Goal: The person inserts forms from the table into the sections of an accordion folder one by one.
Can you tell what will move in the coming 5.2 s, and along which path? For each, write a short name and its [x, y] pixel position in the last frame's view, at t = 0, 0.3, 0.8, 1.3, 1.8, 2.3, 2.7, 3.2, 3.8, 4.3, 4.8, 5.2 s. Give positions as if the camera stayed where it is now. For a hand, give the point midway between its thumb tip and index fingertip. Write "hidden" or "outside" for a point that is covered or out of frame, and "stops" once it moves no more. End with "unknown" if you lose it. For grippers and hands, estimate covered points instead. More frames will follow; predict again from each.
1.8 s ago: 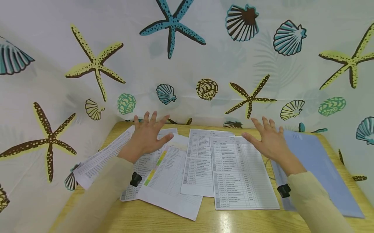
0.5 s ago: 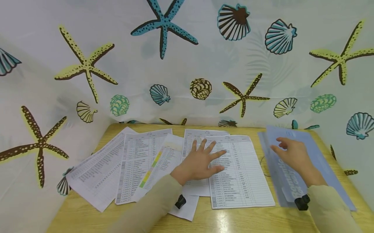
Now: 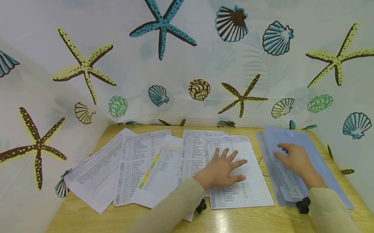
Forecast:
translucent blue accordion folder: [311, 164] [311, 164] [311, 164] [311, 164] [310, 163] [309, 159] [306, 166] stops
left hand: [230, 162] [239, 164] [250, 168] [255, 170] stops
right hand: [256, 146] [259, 150] [260, 152] [260, 152] [259, 149] [259, 146] [257, 145] [259, 142] [276, 133] [278, 133] [292, 126] [290, 124]

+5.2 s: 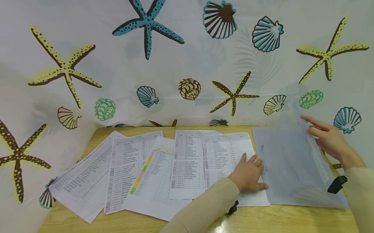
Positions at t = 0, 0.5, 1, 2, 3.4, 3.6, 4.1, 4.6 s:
translucent blue accordion folder: [296, 164] [293, 164] [290, 164] stops
left hand: [248, 170] [250, 167] [232, 151] [189, 146] [194, 153] [195, 153] [193, 150] [190, 145]
right hand: [282, 121] [276, 122] [273, 125] [271, 127] stops

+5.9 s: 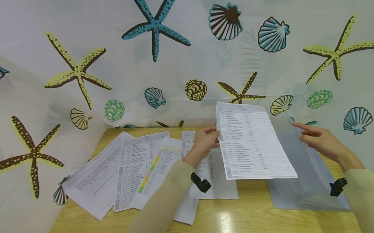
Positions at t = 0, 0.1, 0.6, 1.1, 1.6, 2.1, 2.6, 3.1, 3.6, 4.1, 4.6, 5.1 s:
translucent blue accordion folder: [301, 168] [302, 168] [306, 168] [309, 168] [313, 170] [316, 171] [316, 171] [316, 173] [282, 192] [282, 185] [283, 185] [283, 191]
white printed form with gray table: [251, 140] [253, 140] [259, 142] [264, 145] [271, 150] [279, 150] [282, 153] [284, 154] [288, 155] stops
left hand: [207, 128] [209, 128] [216, 129] [220, 129] [226, 130] [234, 131] [235, 132] [240, 134] [245, 137] [250, 139] [251, 139] [248, 138]

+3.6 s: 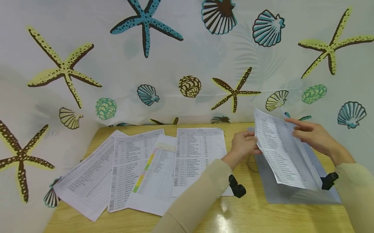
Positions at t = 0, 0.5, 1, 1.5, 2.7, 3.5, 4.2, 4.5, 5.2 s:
translucent blue accordion folder: [278, 188] [277, 181] [278, 181] [278, 187] [279, 175] [280, 176] [279, 174] [279, 173] [276, 172]
white printed form with gray table: [283, 151] [288, 151] [290, 149] [288, 148] [291, 150] [296, 150] [283, 154] stops
left hand: [240, 134] [245, 135] [246, 135] [243, 134] [253, 140] [254, 141] [249, 138] [234, 134] [188, 132]
right hand: [267, 124] [267, 124] [267, 124] [266, 124] [265, 124] [263, 125] [263, 125] [260, 126] [257, 126]

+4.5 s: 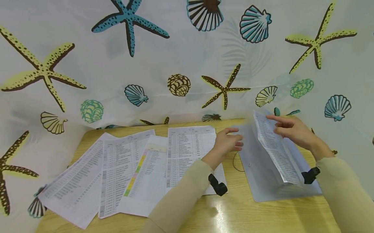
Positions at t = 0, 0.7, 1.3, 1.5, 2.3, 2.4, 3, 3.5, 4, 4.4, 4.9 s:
translucent blue accordion folder: [270, 168] [268, 168] [267, 167] [266, 168] [262, 167] stops
white printed form with gray table: [192, 159] [192, 159] [192, 159] [192, 159] [195, 160] [196, 161] [196, 161] [195, 160] [196, 154] [205, 152] [212, 152]
left hand: [226, 131] [180, 131] [156, 142] [155, 143] [160, 147] [160, 147] [160, 147] [162, 144] [162, 140] [169, 137] [177, 135]
right hand: [251, 122] [248, 123] [247, 122] [247, 122] [243, 123] stops

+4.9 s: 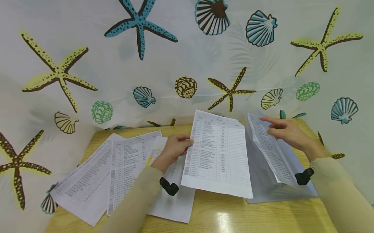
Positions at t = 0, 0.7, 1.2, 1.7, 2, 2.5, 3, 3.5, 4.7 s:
translucent blue accordion folder: [266, 168] [266, 170] [269, 171] [284, 166] stops
white printed form with gray table: [218, 153] [222, 153] [228, 150] [236, 149] [239, 150] [240, 152] [243, 153] [245, 153] [248, 153]
left hand: [183, 136] [187, 136] [191, 135] [198, 136] [201, 136] [203, 137] [205, 139] [207, 139] [213, 140]

